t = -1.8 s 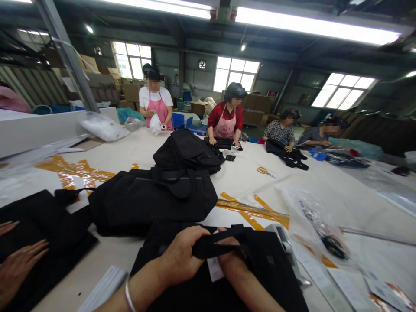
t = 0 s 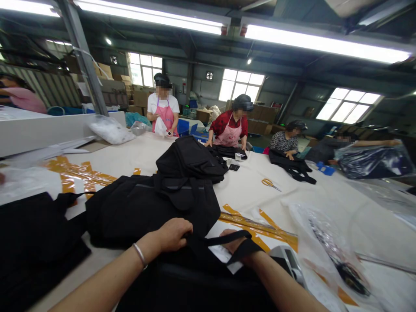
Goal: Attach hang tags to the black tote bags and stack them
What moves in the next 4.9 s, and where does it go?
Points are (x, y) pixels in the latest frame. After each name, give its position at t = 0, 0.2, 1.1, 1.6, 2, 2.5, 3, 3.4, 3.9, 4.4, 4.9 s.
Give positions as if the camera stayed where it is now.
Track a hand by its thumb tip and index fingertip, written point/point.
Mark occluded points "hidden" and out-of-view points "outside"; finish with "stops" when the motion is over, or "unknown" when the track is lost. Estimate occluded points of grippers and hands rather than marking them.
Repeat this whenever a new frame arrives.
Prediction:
bunch of black and white hang tags: (224, 252) (222, 246) (193, 248) (190, 251) (187, 248) (182, 252) (177, 254) (179, 254) (188, 241) (189, 252) (186, 247)
black tote bag: (202, 282) (206, 275) (213, 288) stops
left hand: (186, 244)/(190, 238) (197, 232)/(189, 236) (184, 229)/(186, 226) (179, 230)/(179, 227) (176, 245)/(177, 239) unknown
right hand: (220, 240)/(218, 245) (219, 235)/(219, 240) (192, 236)/(194, 236) (191, 240)/(193, 237) (188, 236)/(192, 234) (187, 237)/(191, 236) (184, 243)/(183, 243) (184, 246)/(184, 244) (198, 233)/(197, 234) (196, 239)/(196, 233) (195, 235)/(195, 232)

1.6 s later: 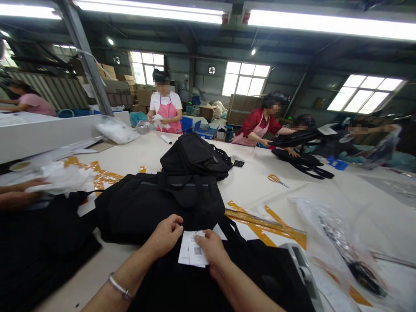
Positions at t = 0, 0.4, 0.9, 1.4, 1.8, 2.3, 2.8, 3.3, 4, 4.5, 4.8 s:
bunch of black and white hang tags: (194, 248) (191, 245) (186, 248) (181, 250) (183, 251) (191, 238) (193, 249) (190, 244) (194, 241) (193, 249) (193, 249)
left hand: (182, 227)/(183, 224) (179, 242)/(181, 236) unknown
right hand: (194, 237)/(197, 234) (192, 233)/(196, 231) (191, 234)/(195, 233) (187, 240)/(187, 240) (187, 243)/(188, 241) (201, 230)/(201, 231) (199, 236)/(200, 230) (198, 233)/(198, 229) (197, 249)/(191, 237) (224, 234)/(228, 212) (231, 227)/(225, 212)

